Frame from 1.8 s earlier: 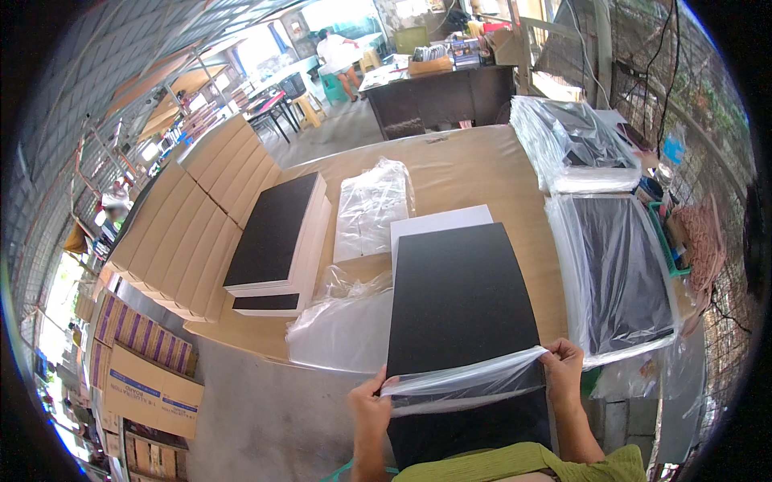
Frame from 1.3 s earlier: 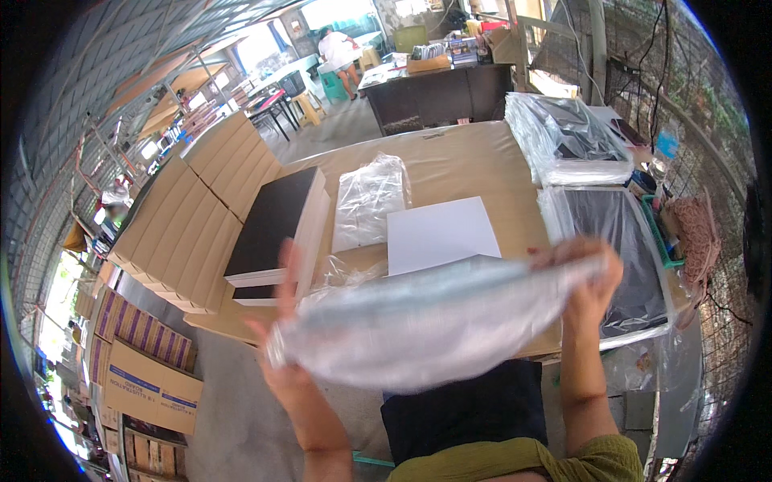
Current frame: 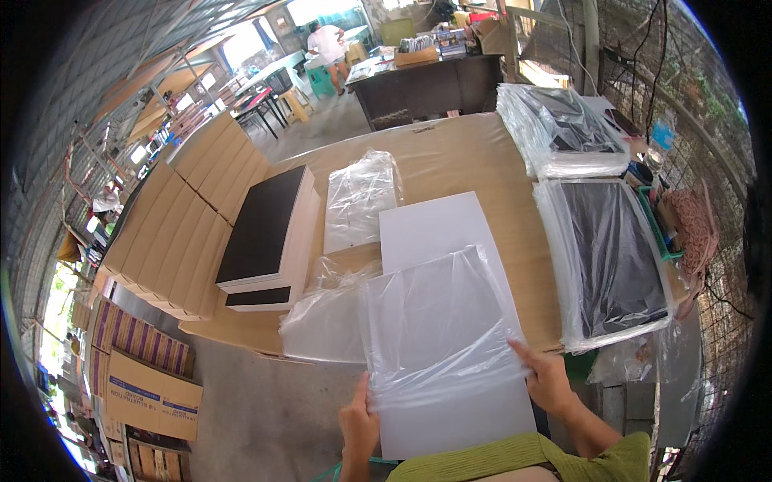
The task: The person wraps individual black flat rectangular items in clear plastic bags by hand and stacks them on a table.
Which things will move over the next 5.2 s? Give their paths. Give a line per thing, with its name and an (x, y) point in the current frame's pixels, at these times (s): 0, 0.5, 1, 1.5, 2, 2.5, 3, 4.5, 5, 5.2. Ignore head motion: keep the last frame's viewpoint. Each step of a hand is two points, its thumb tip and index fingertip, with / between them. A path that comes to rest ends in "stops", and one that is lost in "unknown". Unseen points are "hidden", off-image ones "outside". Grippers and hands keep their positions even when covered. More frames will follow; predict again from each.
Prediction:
black and white flat board: (446, 359) (447, 349) (484, 305) (620, 241) (618, 252) (602, 255) stops
clear plastic bag: (439, 328) (447, 343) (484, 305) (620, 241) (618, 252) (602, 255) stops
clear plastic bag: hidden hidden hidden hidden hidden hidden (342, 326) (352, 401) (404, 401) (440, 380)
left hand: (371, 402)/(366, 376) (390, 446)/(379, 425) (419, 414)/(421, 397) (565, 335)/(583, 320) (580, 343)/(595, 332) (516, 351)/(515, 327) (296, 343)/(290, 337) (323, 438)/(348, 443) (345, 400)/(362, 388) (319, 395)/(344, 394)
right hand: (535, 371)/(515, 339) (539, 423)/(518, 410) (572, 379)/(559, 369) (668, 331)/(664, 325) (663, 328)/(660, 321) (678, 329)/(681, 317) (551, 285)/(541, 276) (408, 412)/(393, 422) (514, 377)/(488, 384) (527, 346)/(521, 358)

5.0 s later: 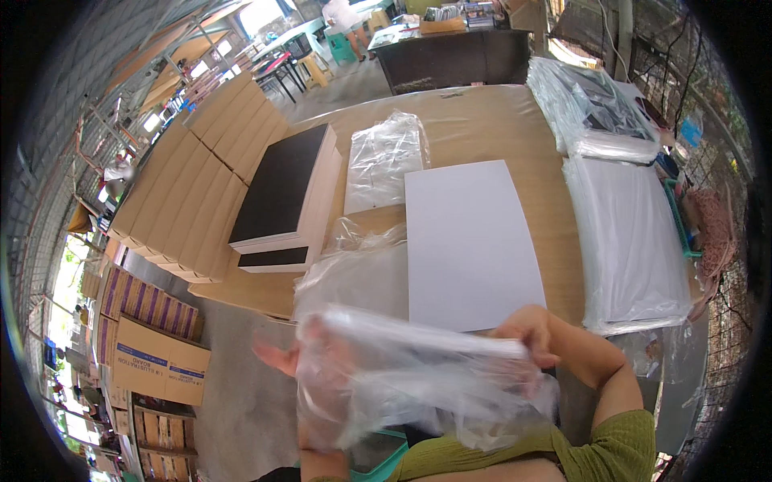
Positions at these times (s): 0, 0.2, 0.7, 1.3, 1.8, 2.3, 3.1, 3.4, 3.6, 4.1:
black and white flat board: (472, 243) (472, 243) (472, 243) (468, 256) (453, 292) (445, 177) (468, 328) (470, 319) (471, 319) (521, 280)
clear plastic bag: (422, 376) (463, 355) (469, 319) (475, 339) (462, 341) (446, 177) (471, 314) (472, 315) (474, 318) (525, 278)
left hand: (359, 373)/(378, 360) (331, 367)/(358, 366) (393, 321)/(391, 315) (401, 349)/(395, 319) (282, 353)/(296, 279) (357, 228)/(334, 208) (385, 403)/(380, 372) (391, 428)/(390, 404) (404, 444)/(407, 418) (423, 381)/(425, 370)
right hand: (538, 356)/(510, 361) (552, 323)/(543, 336) (547, 300)/(543, 297) (550, 318)/(547, 304) (608, 285)/(599, 267) (577, 168)/(568, 176) (560, 359)/(545, 339) (564, 400)/(548, 388) (563, 416)/(549, 406) (593, 358)/(590, 350)

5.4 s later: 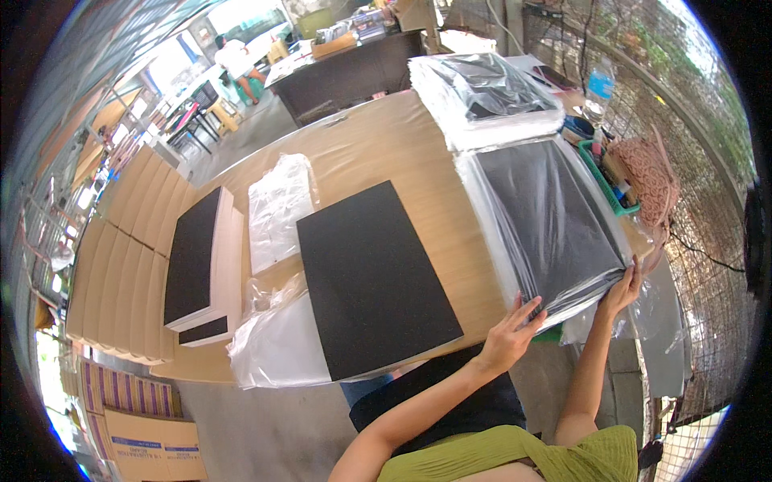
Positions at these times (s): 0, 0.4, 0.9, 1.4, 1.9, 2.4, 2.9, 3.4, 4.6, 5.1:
black and white flat board: (375, 280) (375, 280) (375, 280) (375, 280) (375, 280) (375, 280) (375, 280) (375, 280) (370, 290) (358, 320)
clear plastic bag: hidden hidden (281, 349) (263, 368) (258, 371) (318, 448) (353, 436) (357, 394) (399, 369) (371, 384)
left hand: (534, 328)/(546, 312) (378, 349)/(364, 332) (243, 374)/(236, 372) (235, 380)/(203, 362) (233, 366)/(232, 348) (279, 471)/(318, 465) (308, 425)/(322, 422) (235, 382)/(255, 364) (336, 384)/(320, 362) (279, 406)/(273, 352)
right hand: (631, 267)/(637, 258) (661, 280)/(668, 271) (436, 278)/(435, 261) (243, 366)/(237, 358) (237, 343)/(232, 345) (393, 450)/(377, 453) (451, 410)/(419, 417) (506, 380)/(458, 384) (475, 325)/(468, 312) (483, 339)/(486, 305)

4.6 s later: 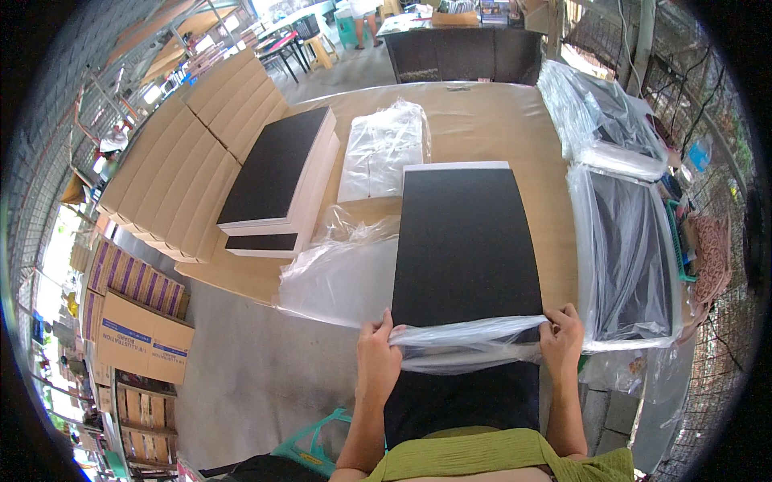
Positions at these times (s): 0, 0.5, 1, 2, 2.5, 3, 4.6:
black and white flat board: (466, 255) (476, 283) (465, 189) (471, 325) (470, 325) (564, 260) (607, 268)
clear plastic bag: (468, 342) (484, 358) (471, 196) (475, 312) (471, 324) (568, 260) (607, 268)
left hand: (397, 338)/(389, 310) (360, 345)/(365, 285) (341, 193)/(286, 145) (381, 398)/(372, 362) (383, 430)/(384, 410) (460, 378)/(465, 374) (364, 297)/(352, 283)
right hand: (550, 324)/(548, 309) (585, 330)/(596, 301) (599, 144)/(598, 144) (544, 387)/(534, 356) (525, 433)/(530, 410) (632, 353)/(626, 344) (702, 333)/(711, 323)

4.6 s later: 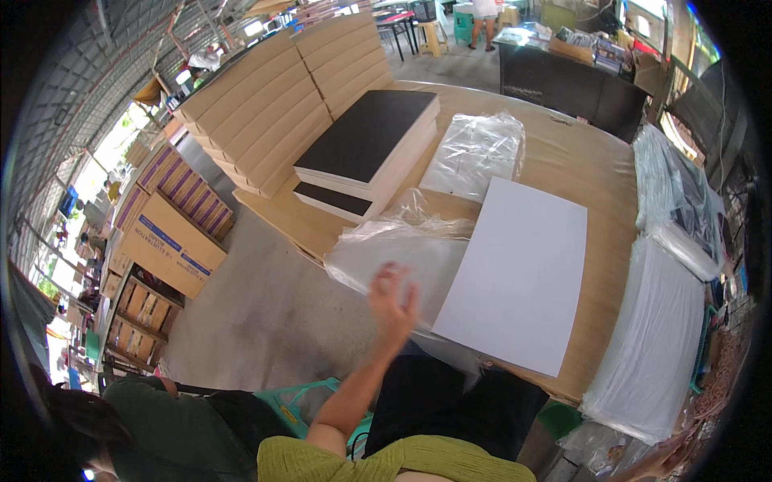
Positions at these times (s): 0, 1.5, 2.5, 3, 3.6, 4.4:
black and white flat board: (519, 272) (519, 272) (519, 272) (519, 272) (518, 270) (541, 279)
clear plastic bag: (392, 259) (378, 289) (476, 378) (490, 349) (502, 358) (532, 278)
left hand: (415, 285)/(408, 269) (329, 290)/(355, 284) (404, 375)/(429, 369) (412, 336)/(433, 327) (434, 343)/(436, 309) (331, 228)/(393, 158)

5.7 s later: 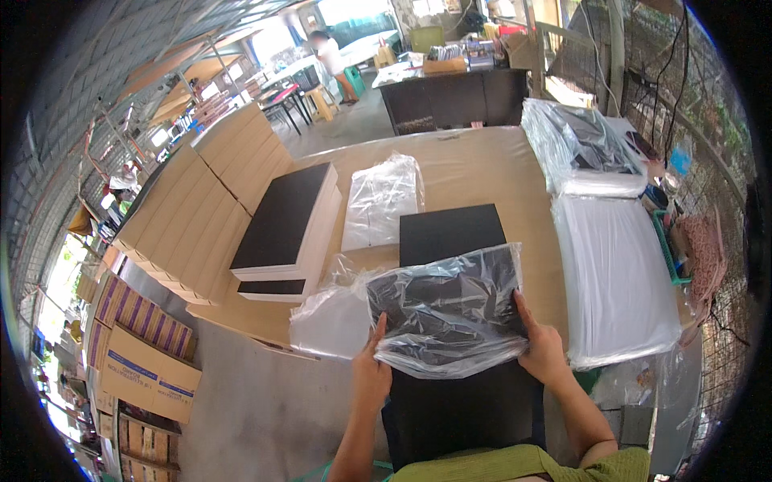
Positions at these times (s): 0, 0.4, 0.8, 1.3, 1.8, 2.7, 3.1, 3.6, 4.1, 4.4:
black and white flat board: (456, 355) (461, 360) (452, 362) (452, 355) (542, 293) (622, 271) (599, 277) stops
clear plastic bag: (446, 313) (450, 317) (451, 347) (452, 355) (541, 293) (622, 271) (599, 277) stops
clear plastic bag: hidden hidden hidden hidden hidden hidden (347, 317) (349, 332) (338, 337) (339, 333)
left hand: (384, 358)/(385, 320) (379, 376)/(381, 339) (374, 424)/(372, 393) (387, 463)/(387, 436) (467, 405)/(473, 395) (583, 365)/(601, 349) (413, 334)/(410, 320) (297, 343)/(294, 341) (305, 346)/(267, 314) (320, 335)/(282, 304)
right hand: (515, 345)/(524, 291) (529, 345)/(516, 311) (533, 405)/(522, 376) (519, 451)/(516, 434) (622, 371)/(614, 364) (668, 348)/(671, 331) (690, 341)/(696, 327) (534, 297)/(529, 282) (329, 337)/(318, 319) (329, 324)/(326, 321)

